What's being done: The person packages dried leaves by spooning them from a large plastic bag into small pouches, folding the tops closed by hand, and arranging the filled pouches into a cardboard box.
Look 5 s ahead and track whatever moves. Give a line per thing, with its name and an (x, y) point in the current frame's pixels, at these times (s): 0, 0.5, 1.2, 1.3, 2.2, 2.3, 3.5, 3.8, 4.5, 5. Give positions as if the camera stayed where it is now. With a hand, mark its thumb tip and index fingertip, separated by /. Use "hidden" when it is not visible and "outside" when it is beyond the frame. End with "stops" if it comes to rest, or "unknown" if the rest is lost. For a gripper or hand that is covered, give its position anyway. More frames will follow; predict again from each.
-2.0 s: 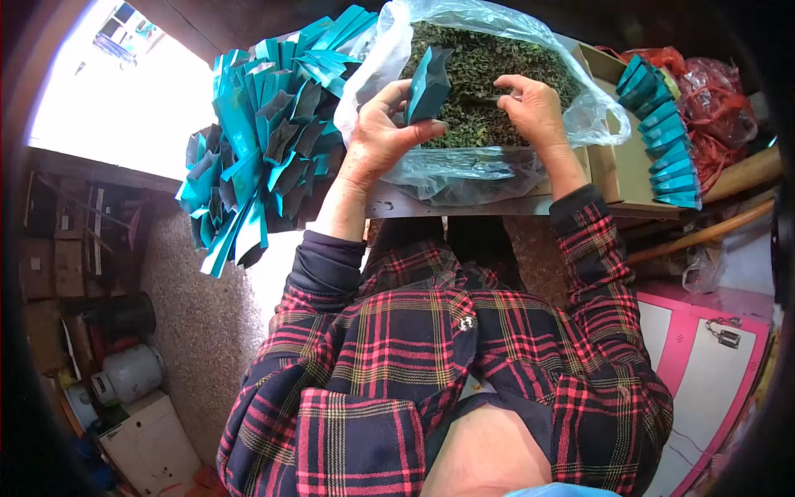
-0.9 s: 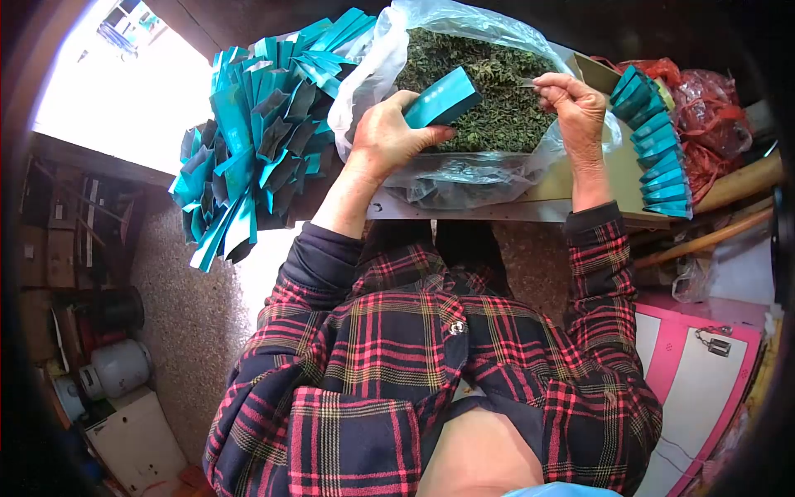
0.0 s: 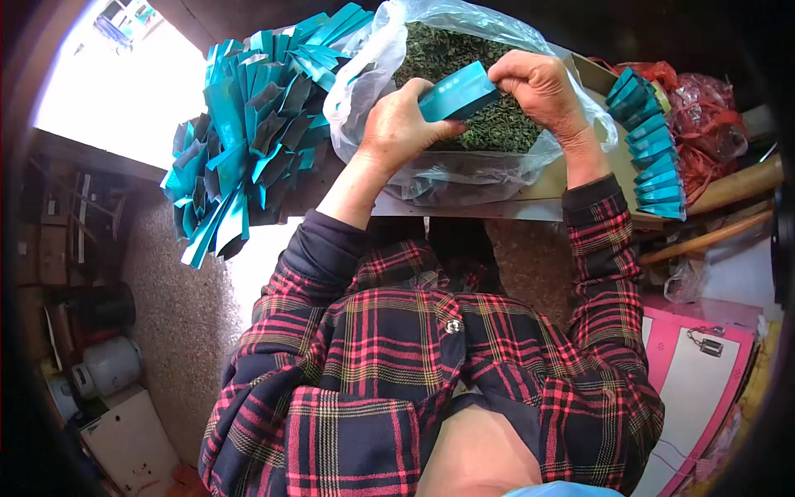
teal foil pouch: (457, 93) (449, 87) (445, 87) (446, 88) (446, 87) (445, 87) (455, 92) (446, 89) (443, 86) (441, 84)
clear plastic spoon: (494, 86) (476, 60) (490, 112) (487, 107) (486, 88) (488, 85) (492, 84) (468, 65) (475, 109) (476, 77)
right hand: (501, 77)/(494, 76) (513, 59)/(496, 56) (509, 90)/(507, 99) (507, 88)/(504, 95) (504, 82)/(498, 78) (509, 81)/(502, 76) (503, 80)/(495, 79) (496, 79)/(477, 74) (495, 93)/(491, 98) (493, 68)/(486, 66)

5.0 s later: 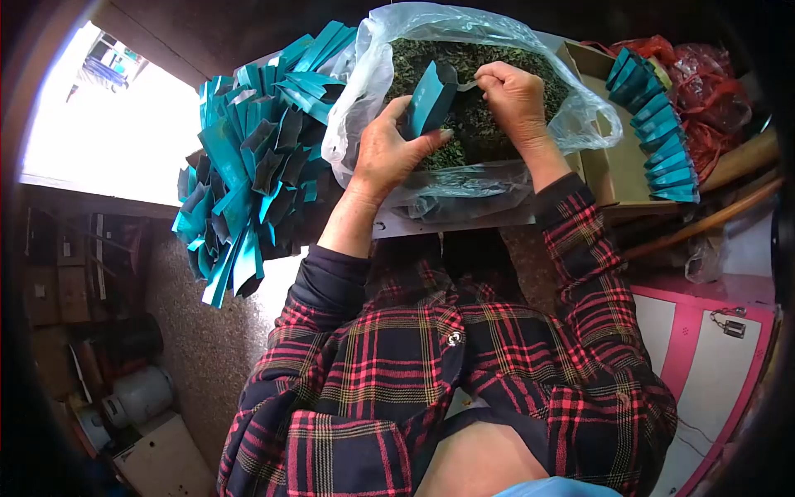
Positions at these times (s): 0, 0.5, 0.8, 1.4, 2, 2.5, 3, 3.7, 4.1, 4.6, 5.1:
teal foil pouch: (432, 98) (433, 100) (438, 101) (450, 105) (439, 107) (435, 106) (428, 103) (427, 102) (438, 105) (442, 112) (434, 107)
clear plastic spoon: (468, 84) (482, 80) (502, 69) (499, 86) (433, 97) (402, 111) (470, 139) (473, 80) (516, 70) (462, 105) (415, 115)
left hand: (446, 136)/(421, 105) (449, 138)/(423, 108) (449, 139)/(422, 104) (458, 144)/(426, 103) (452, 147)/(418, 102) (448, 148)/(415, 103) (441, 141)/(419, 105) (446, 140)/(421, 105) (452, 144)/(422, 104) (454, 150)/(421, 101) (448, 149)/(415, 103)
right hand: (484, 73)/(477, 72) (498, 73)/(491, 70) (525, 64)/(518, 59) (523, 76)/(512, 73) (460, 62)/(458, 67) (451, 69)/(438, 77) (498, 111)/(493, 117) (497, 73)/(490, 71) (542, 65)/(534, 61) (487, 74)/(478, 78) (464, 70)/(456, 77)

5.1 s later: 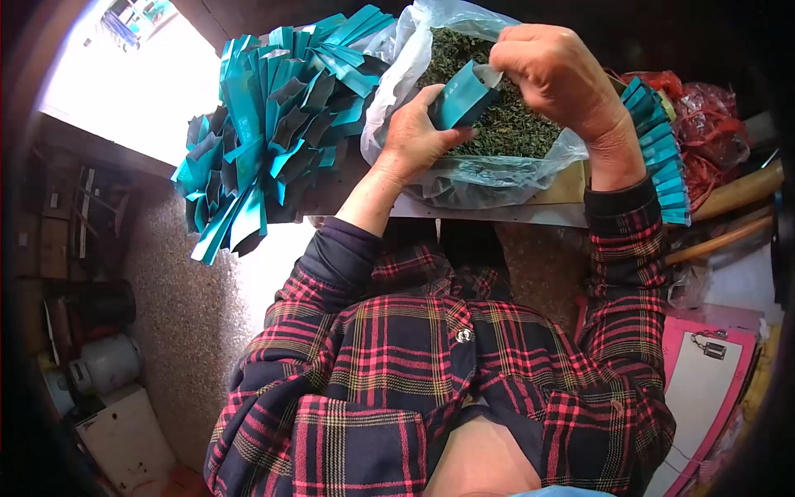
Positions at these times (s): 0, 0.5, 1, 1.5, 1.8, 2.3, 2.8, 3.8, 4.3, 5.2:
teal foil pouch: (465, 96) (463, 94) (473, 95) (492, 86) (494, 83) (510, 91) (519, 103) (505, 107) (502, 106) (491, 117)
clear plastic spoon: (489, 75) (530, 72) (511, 143) stops
left hand: (472, 136)/(445, 90) (471, 134)/(445, 90) (481, 136)/(449, 87) (501, 126)/(462, 86) (492, 122)/(465, 86) (487, 127)/(482, 102) (487, 137)/(476, 139) (515, 167)/(514, 125) (512, 160)/(507, 128) (508, 167)/(500, 122)
right hand: (513, 60)/(507, 63) (572, 72)/(563, 67) (502, 104)/(507, 76) (530, 92)/(535, 88) (531, 88)/(533, 78) (550, 90)/(550, 80) (561, 115)/(555, 98) (548, 138)/(525, 104) (547, 123)/(537, 109) (519, 142)/(499, 118)

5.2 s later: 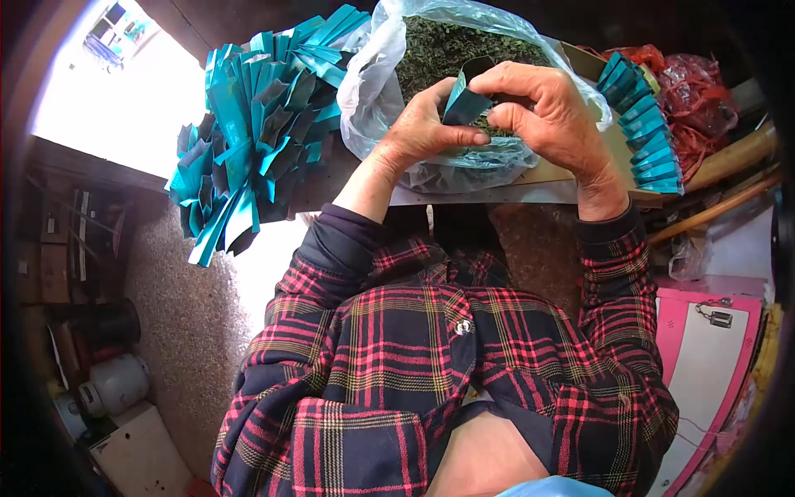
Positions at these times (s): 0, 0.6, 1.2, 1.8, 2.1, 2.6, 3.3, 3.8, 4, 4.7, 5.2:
teal foil pouch: (467, 96) (442, 82) (414, 82) (410, 83) (409, 84) (425, 87) (449, 88) (446, 83) (443, 82) (458, 76) (487, 65)
clear plastic spoon: (488, 118) (477, 108) (463, 109) (457, 119) (462, 99) (483, 62) (496, 63) (483, 48) (501, 56) (481, 107) (481, 107)
left hand: (489, 143)/(478, 102) (464, 132)/(453, 86) (445, 123)/(431, 93) (440, 121)/(427, 94) (437, 119)/(426, 95) (446, 123)/(429, 100) (466, 121)/(438, 93) (462, 114)/(437, 89) (462, 117)/(436, 89) (483, 110)/(441, 82) (500, 119)/(454, 68)
right hand: (495, 116)/(472, 94) (511, 119)/(501, 97) (500, 120)/(482, 101) (483, 107)/(474, 109) (484, 89)/(479, 93) (505, 68)/(499, 63) (530, 58)/(524, 56) (526, 44)/(516, 43) (535, 56)/(527, 49) (475, 85)/(483, 66) (521, 67)/(524, 63)

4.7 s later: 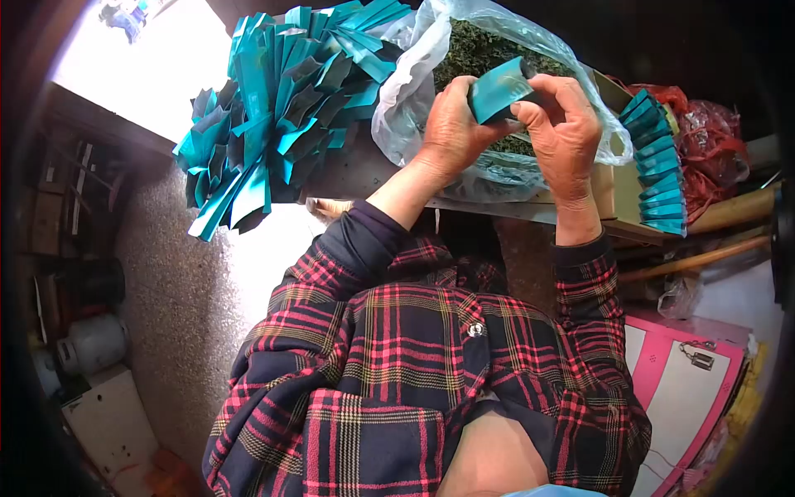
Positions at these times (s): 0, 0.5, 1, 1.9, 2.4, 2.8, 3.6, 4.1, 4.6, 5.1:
teal foil pouch: (501, 89) (533, 84) (558, 112) (544, 126) (626, 136) (663, 128) (646, 125) stops
left hand: (517, 126)/(479, 91) (535, 140)/(495, 80) (546, 163)/(545, 128) (549, 175)/(547, 135) (588, 186)/(576, 123) (584, 204)/(587, 147) (585, 211)/(594, 177) (584, 210)/(596, 179) (585, 210)/(596, 181) (602, 189)/(622, 158)
right hand: (518, 103)/(530, 85) (568, 95)/(572, 92) (596, 130)/(600, 123) (589, 149)/(586, 135) (671, 150)/(675, 144) (684, 129)/(685, 124) (660, 124)/(659, 123) (660, 127)/(661, 122) (658, 129)/(662, 120) (675, 114)/(690, 97)

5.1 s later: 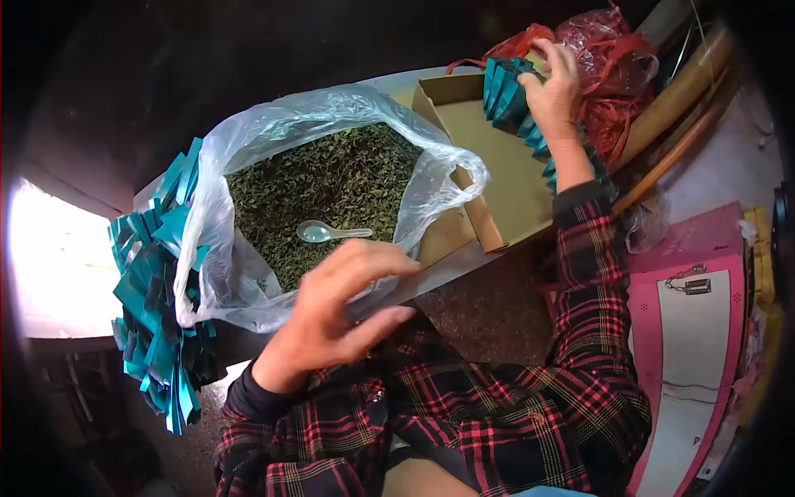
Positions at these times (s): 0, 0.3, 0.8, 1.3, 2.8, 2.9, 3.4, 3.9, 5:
left hand: (404, 312)/(411, 264) outside unknown
right hand: (528, 73)/(535, 40) (648, 181)/(661, 168) (711, 270)/(720, 255) unknown

